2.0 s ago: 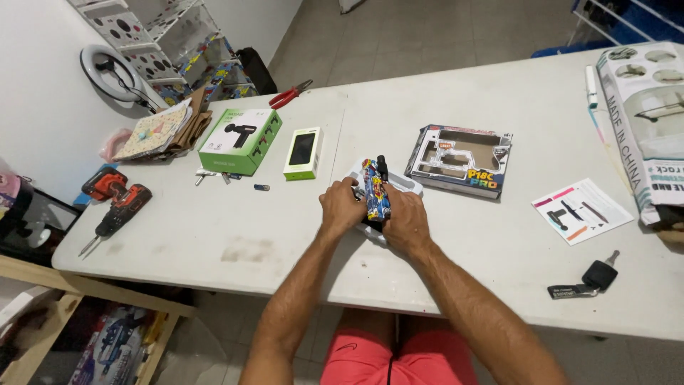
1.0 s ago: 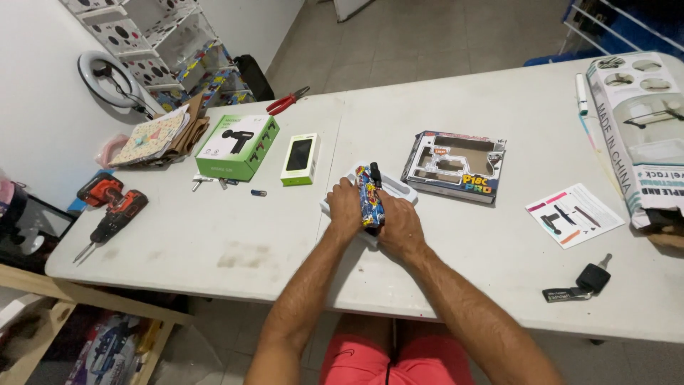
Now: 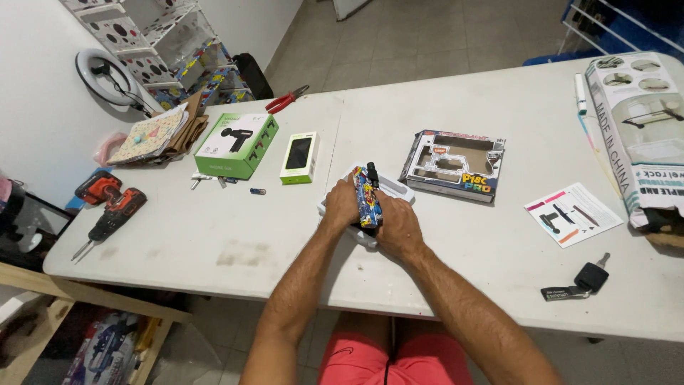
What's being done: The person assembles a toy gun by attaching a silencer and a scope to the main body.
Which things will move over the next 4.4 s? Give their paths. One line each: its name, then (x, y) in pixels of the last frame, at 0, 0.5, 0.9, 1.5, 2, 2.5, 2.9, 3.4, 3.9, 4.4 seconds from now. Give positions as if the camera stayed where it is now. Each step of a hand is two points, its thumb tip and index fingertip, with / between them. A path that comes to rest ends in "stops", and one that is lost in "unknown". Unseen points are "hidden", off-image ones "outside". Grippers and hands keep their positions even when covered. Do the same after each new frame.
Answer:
colorful graffiti toy gun: (368, 200) (368, 199) (368, 199) (388, 189) (415, 191) (393, 211) (392, 221) (390, 232) (384, 226) (387, 227)
black toy scope: hidden hidden hidden (359, 198) (357, 186) (349, 184) (344, 189) (361, 205) (364, 202) (367, 204)
left hand: (363, 196)/(355, 179) (353, 196)/(354, 195) (350, 195)/(352, 196) (358, 200)/(360, 184) (359, 193)/(351, 178) (341, 189)/(338, 182) (345, 199)/(329, 186) (356, 210)/(363, 194) (361, 224)/(365, 189) (368, 226)/(367, 193)
right hand: (370, 218)/(376, 194) (370, 216)/(376, 192) (372, 218)/(377, 194) (382, 210)/(392, 184) (404, 207)/(402, 216) (388, 229)/(388, 235) (387, 239)/(388, 236) (385, 250)/(382, 239) (386, 239)/(382, 238) (387, 239)/(387, 239)

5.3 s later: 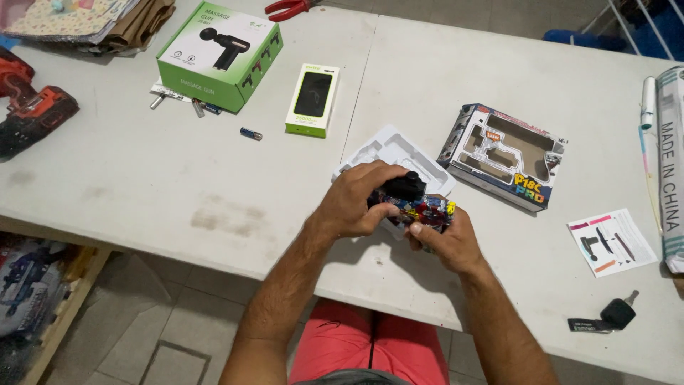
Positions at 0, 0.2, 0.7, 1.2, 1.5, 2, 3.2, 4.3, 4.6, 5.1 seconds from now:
colorful graffiti toy gun: (418, 211) (422, 217) (435, 191) (430, 193) (447, 199) (432, 192) (424, 199) (474, 169) (428, 181) (427, 182)
black toy scope: (404, 187) (398, 208) (400, 183) (401, 188) (428, 175) (438, 158) (443, 183) (485, 143) (416, 159) (415, 154)
left hand: (400, 208)/(406, 174) (413, 203)/(414, 191) (404, 194)/(399, 146) (408, 199)/(405, 163) (425, 215)/(412, 148) (415, 199)/(407, 183) (424, 185)/(415, 189) (403, 210)/(398, 190) (396, 207)/(398, 183) (392, 201)/(396, 188)
right hand: (409, 226)/(407, 219) (412, 221)/(421, 192) (439, 200)/(439, 180) (441, 207)/(434, 189) (423, 210)/(429, 197) (428, 209)/(412, 205) (414, 221)/(465, 171) (435, 185)/(444, 187) (409, 197)/(429, 170) (408, 201)/(425, 167)

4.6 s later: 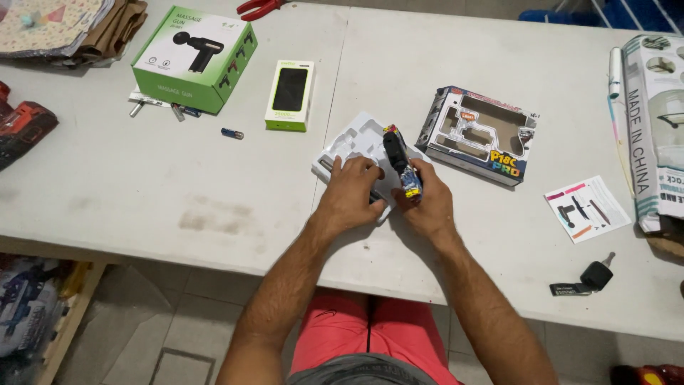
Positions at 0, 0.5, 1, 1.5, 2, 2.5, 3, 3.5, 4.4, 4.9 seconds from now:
colorful graffiti toy gun: (405, 173) (406, 174) (411, 174) (405, 187) (450, 183) (455, 228) (432, 235) stops
black toy scope: (395, 152) (394, 147) (395, 145) (401, 159) (435, 167) (428, 209) (409, 216) stops
black tube silencer: (360, 186) (360, 186) (370, 176) (274, 144) (357, 165) (420, 157) (426, 175) (387, 165) (351, 127) (351, 139)
left hand: (382, 201)/(382, 177) (378, 196)/(381, 182) (351, 162)/(361, 147) (276, 130)/(278, 126) (358, 160)/(355, 158) (394, 158)/(395, 150) (416, 168)/(411, 172) (414, 177)/(409, 179) (350, 133)/(355, 132) (371, 150)/(375, 146)
right hand: (393, 191)/(411, 162) (393, 194)/(408, 160) (392, 193)/(407, 158) (391, 198)/(396, 202) (435, 192)/(454, 167) (441, 250)/(460, 213) (454, 208)/(468, 175) (397, 179)/(400, 164) (392, 172)/(400, 162) (394, 169)/(398, 161)

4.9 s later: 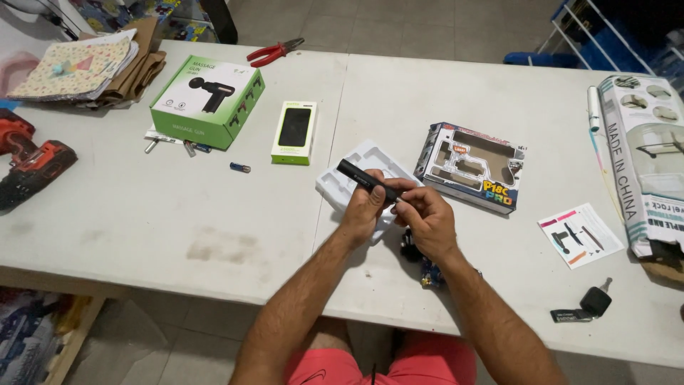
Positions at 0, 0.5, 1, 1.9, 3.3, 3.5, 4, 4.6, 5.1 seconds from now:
colorful graffiti toy gun: (430, 271) (430, 271) (454, 245) (434, 195) (440, 194) stops
black toy scope: (409, 247) (409, 247) (429, 224) (441, 172) (441, 172) (445, 173) (444, 174) (437, 177) (434, 176)
black tube silencer: (367, 180) (358, 172) (345, 167) (342, 161) (351, 161) (353, 159) (354, 160) (351, 163) (348, 164)
small silver barrel adapter: (401, 200) (396, 187) (384, 179) (385, 176) (390, 171) (392, 170) (392, 171) (387, 174) (384, 175)
left hand: (378, 184)/(381, 181) (371, 172)/(375, 172) (356, 163)/(362, 163) (353, 162)/(361, 160) (347, 153)/(353, 149) (353, 157)/(347, 145) (348, 157)/(338, 142) (338, 151)/(333, 139) (340, 150)/(334, 143)
right hand: (400, 203)/(404, 195) (451, 238)/(463, 218) (466, 276)/(460, 230) (444, 218)/(435, 217) (440, 219)/(435, 210) (442, 221)/(437, 212) (442, 221)/(438, 212) (437, 222)/(432, 213) (435, 220)/(432, 213)

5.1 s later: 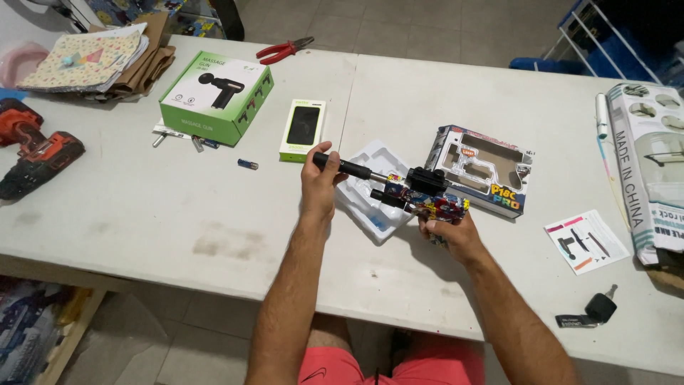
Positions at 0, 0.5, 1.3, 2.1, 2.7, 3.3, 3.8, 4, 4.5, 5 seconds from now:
colorful graffiti toy gun: (430, 202) (428, 203) (428, 205) (437, 205) (420, 218) (408, 219) (401, 227) (398, 238) stops
black toy scope: (426, 181) (426, 180) (425, 183) (436, 183) (411, 212) (413, 194) (406, 204) (392, 230) (395, 225) (403, 210)
black tube silencer: (342, 166) (343, 164) (341, 167) (345, 167) (340, 170) (318, 175) (313, 181) stops
small silver barrel adapter: (378, 178) (379, 177) (377, 179) (384, 180) (371, 190) (360, 191) (354, 199) stops
left hand: (334, 152)/(328, 144) (333, 154)/(333, 151) (324, 151)/(323, 141) (326, 158)/(330, 150) (321, 152)/(331, 158) (318, 160)/(332, 173) (323, 165)/(333, 185) (321, 164)/(335, 183) (323, 164)/(331, 182) (326, 166)/(330, 183)
right hand: (427, 225)/(425, 217) (427, 225)/(424, 217) (425, 228)/(424, 220) (432, 228)/(430, 220) (417, 234)/(415, 222) (410, 243)/(407, 240) (404, 250)/(396, 263) (386, 253)/(392, 243) (386, 262)/(387, 245) (394, 260)/(392, 265)

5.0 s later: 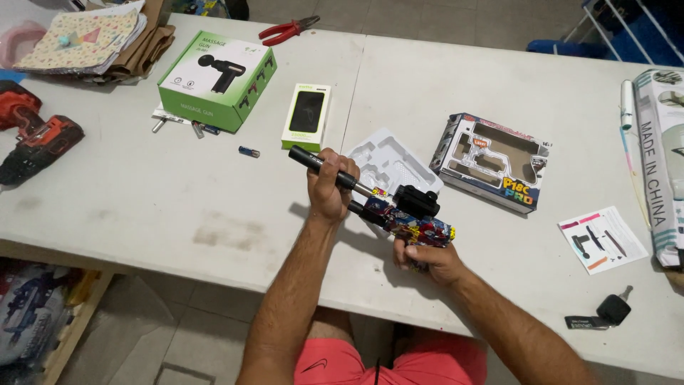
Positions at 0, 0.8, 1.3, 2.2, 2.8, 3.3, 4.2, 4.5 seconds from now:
colorful graffiti toy gun: (410, 225) (403, 233) (402, 232) (531, 158) (443, 174) (443, 180) (477, 235) (476, 241)
black toy scope: (416, 201) (398, 224) (395, 222) (552, 136) (456, 144) (455, 152) (486, 208) (483, 214)
black tube silencer: (323, 167) (331, 173) (334, 175) (528, 52) (369, 108) (371, 115) (486, 138) (487, 139)
small silver barrel adapter: (363, 190) (360, 200) (362, 199) (531, 93) (405, 133) (404, 139) (483, 172) (483, 176)
left hand: (336, 154)/(340, 172) (327, 150)/(335, 171) (330, 149)/(339, 171) (404, 187)/(390, 191) (393, 174)/(382, 148) (395, 178)/(386, 154) (401, 179)/(396, 164) (399, 180)/(399, 168)
right hand: (406, 253)/(402, 258) (393, 247)/(391, 230) (394, 248)/(390, 228) (492, 172)/(507, 169) (449, 186)/(435, 206) (446, 192)/(433, 213) (446, 255)/(469, 230) (442, 265)/(463, 244)

